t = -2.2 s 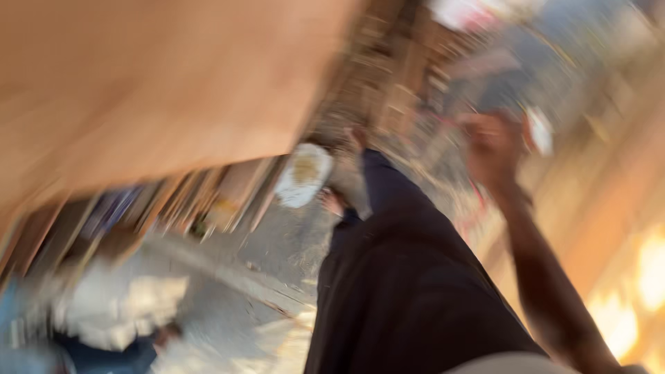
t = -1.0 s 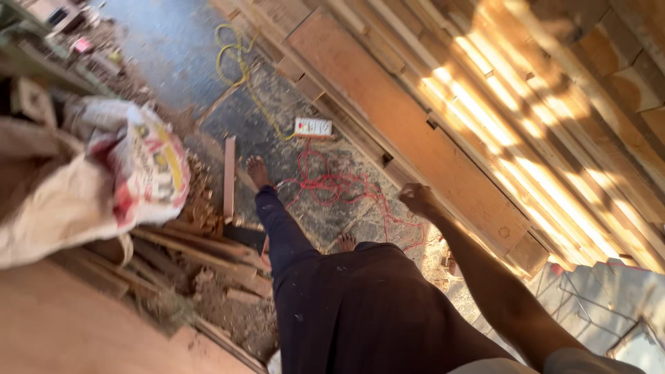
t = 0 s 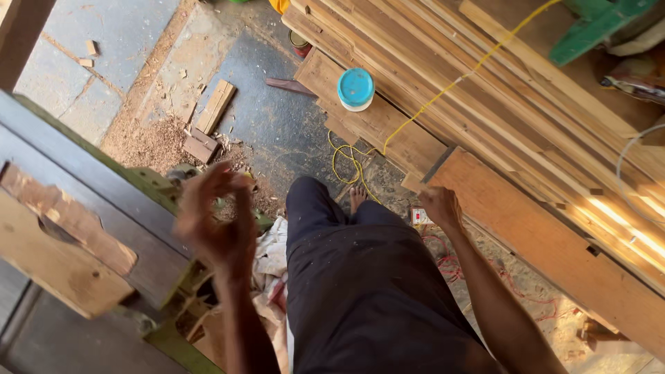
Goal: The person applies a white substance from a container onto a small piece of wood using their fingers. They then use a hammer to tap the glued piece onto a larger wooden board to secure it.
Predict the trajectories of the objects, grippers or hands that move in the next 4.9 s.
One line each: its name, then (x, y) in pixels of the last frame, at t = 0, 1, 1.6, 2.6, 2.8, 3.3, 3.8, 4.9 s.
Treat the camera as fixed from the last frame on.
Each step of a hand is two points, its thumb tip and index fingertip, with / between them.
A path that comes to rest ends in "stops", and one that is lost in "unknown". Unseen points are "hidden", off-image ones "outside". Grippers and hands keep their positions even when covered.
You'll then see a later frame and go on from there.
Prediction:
white glue jar with teal label: (356, 100) (297, 106) (300, 158) (356, 220) (345, 226) (357, 198) (344, 188) (326, 178)
teal jar lid: (355, 86) (317, 66) (371, 198) (443, 227) (422, 230) (418, 190) (397, 166) (379, 191)
left hand: (251, 157)/(246, 146) (265, 42)/(277, 39) (329, 80)/(342, 115) (398, 196)/(422, 209) (389, 197)/(407, 213) (385, 144)/(401, 175) (373, 130)/(384, 152) (361, 137)/(371, 164)
right hand: (420, 192)/(426, 198) (284, 70)/(329, 52) (351, 189)/(381, 193) (329, 279)/(328, 275) (319, 274)/(332, 257) (369, 302)/(377, 260) (376, 231)/(382, 204) (362, 244)/(410, 220)

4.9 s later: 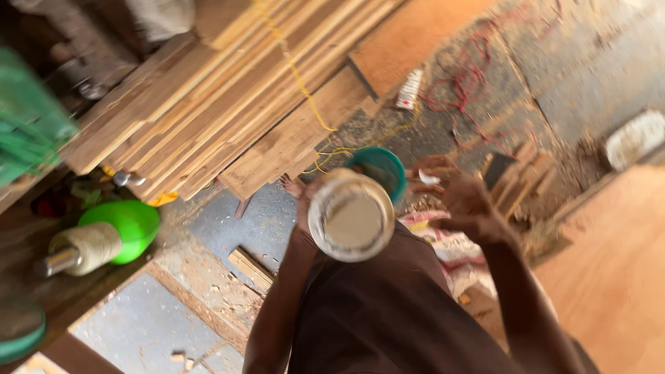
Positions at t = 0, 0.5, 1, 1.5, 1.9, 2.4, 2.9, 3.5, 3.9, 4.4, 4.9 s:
white glue jar with teal label: (349, 213) (327, 237) (284, 180) (266, 180) (273, 163) (289, 121) (287, 115) (309, 120) hidden hidden hidden
teal jar lid: (378, 171) (365, 195) (309, 166) (281, 179) (276, 158) (288, 140) (289, 132) (295, 138) hidden hidden hidden
left hand: (319, 175)/(349, 170) (300, 194)/(327, 186) (263, 170)/(284, 159) (254, 169)/(275, 158) (256, 153)/(281, 151) (262, 144)/(276, 142) (280, 136)/(274, 131) (277, 136)/(257, 117) (423, 116)/(402, 103) (633, 58)/(600, 50) outside
right hand: (434, 226)/(423, 167) (376, 226)/(372, 132) (308, 216)/(300, 121) (279, 215)/(267, 142) (280, 174)/(255, 137) (271, 153)/(267, 120) (298, 141)/(319, 113) (331, 142)/(336, 128) (563, 168)/(565, 153) outside outside

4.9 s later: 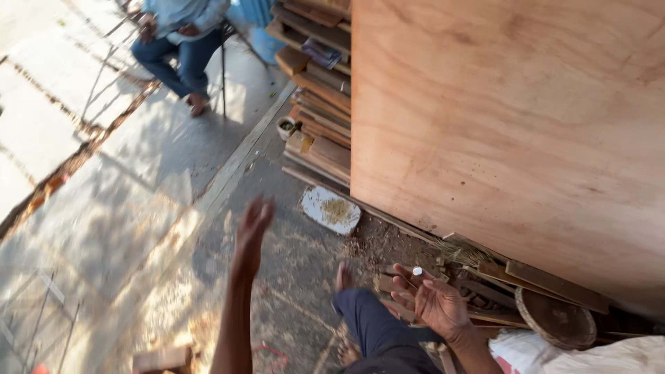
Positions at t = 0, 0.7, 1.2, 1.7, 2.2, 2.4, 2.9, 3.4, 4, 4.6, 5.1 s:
small broken plywood piece: hidden outside outside (254, 57) (253, 62) (253, 66) (244, 54) (248, 52) (263, 66) (270, 73) (280, 78)
left hand: (268, 218)/(261, 200) outside outside (253, 40)/(269, 38) (244, 41)/(262, 43) (244, 45)/(264, 45) (249, 40)/(259, 41) (252, 34)/(266, 39) (255, 46)/(274, 50) (263, 51)/(279, 55) (272, 56)/(286, 61)
right hand: (427, 279)/(410, 270) (368, 156)/(358, 150) (331, 120)/(330, 122) (247, 33)/(249, 0) (224, 32)/(227, 4) (225, 48)/(229, 8) (259, 84)/(232, 40) (272, 88)/(242, 45) (275, 55)/(258, 26) (276, 67)/(263, 21) (284, 74)/(263, 43)

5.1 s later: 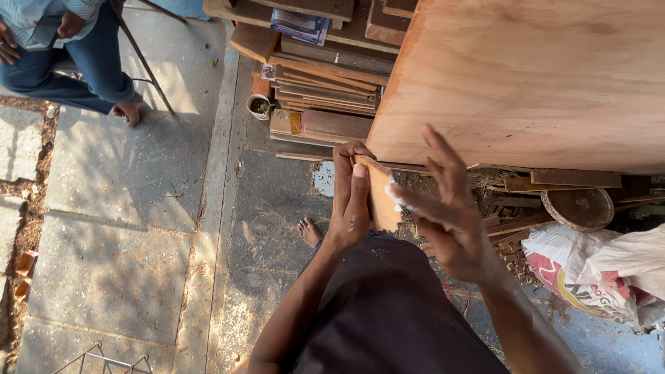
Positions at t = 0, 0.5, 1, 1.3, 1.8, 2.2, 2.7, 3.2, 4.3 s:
small broken plywood piece: (380, 193) (378, 191) (381, 194) (389, 190) (389, 205) (374, 190) (370, 183) (357, 179) (369, 196)
left hand: (356, 165)/(368, 153) (356, 162)/(370, 153) (363, 162)/(383, 161) (366, 161)/(378, 156) (377, 171)/(397, 171) (383, 170)/(396, 189) (367, 174)/(392, 162) (357, 166)/(376, 162) (373, 174)/(393, 171)
right hand: (414, 214)/(396, 207) (434, 191)/(399, 196) (409, 213)/(405, 176) (419, 238)/(397, 199) (436, 171)/(403, 159) (421, 217)/(406, 162) (380, 225)/(383, 156) (366, 232)/(366, 181) (408, 223)/(377, 177)

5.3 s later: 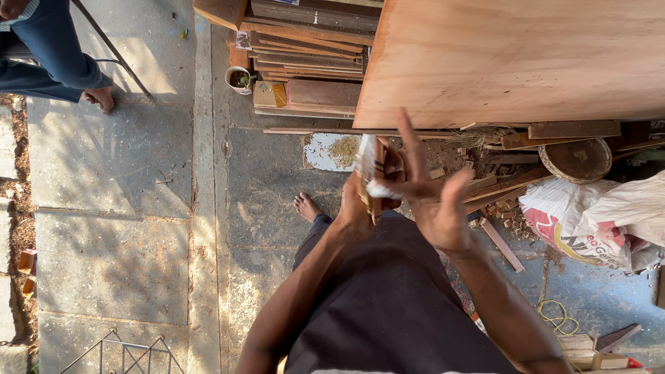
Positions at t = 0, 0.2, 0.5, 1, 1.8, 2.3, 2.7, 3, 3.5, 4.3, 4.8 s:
small broken plywood piece: (369, 175) (368, 171) (366, 169) (356, 165) (362, 170) (350, 168) (335, 162) (347, 165) (333, 167) (346, 159) (398, 158)
left hand: (363, 159)/(390, 162) (359, 152)/(389, 158) (349, 142)/(379, 152) (347, 141)/(369, 159) (354, 148)/(373, 152) (343, 145)/(366, 158) (334, 143)/(345, 141) (343, 141)/(358, 148) (335, 145)/(349, 136) (347, 150)/(359, 136) (401, 147)/(412, 137)
right hand: (467, 180)/(383, 184) (468, 201)/(390, 174) (406, 232)/(371, 167) (413, 245)/(374, 193) (444, 216)/(371, 192) (470, 169)/(427, 155) (465, 188)/(435, 145) (478, 190)/(425, 150) (410, 221)/(402, 184) (496, 208)/(495, 188) (549, 253)/(511, 196)

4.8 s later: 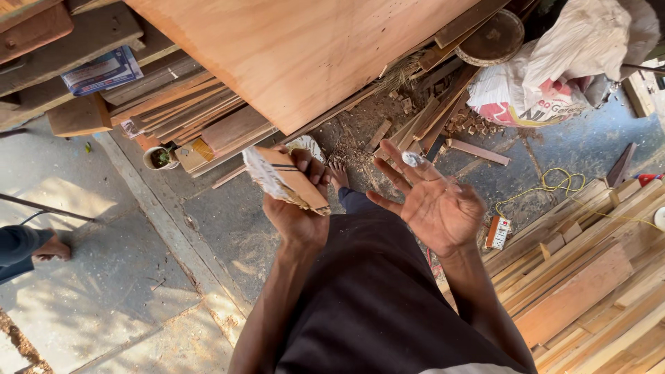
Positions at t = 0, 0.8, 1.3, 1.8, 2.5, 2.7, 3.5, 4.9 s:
small broken plywood piece: (286, 180) (302, 204) (297, 198) (297, 198) (293, 192) (293, 193) (336, 189) (322, 167)
left hand: (281, 169)/(286, 154) (291, 190)/(305, 166) (285, 187)/(300, 164) (286, 187)/(297, 164) (266, 187)/(286, 162) (268, 190)/(288, 163) (325, 174)/(348, 148) (316, 163)/(325, 136)
right hand: (457, 186)/(405, 149) (406, 207)/(387, 173) (405, 200)/(393, 173) (402, 190)/(396, 167) (401, 250)/(307, 214) (384, 242)/(300, 213) (388, 218)/(324, 167) (395, 230)/(347, 189)

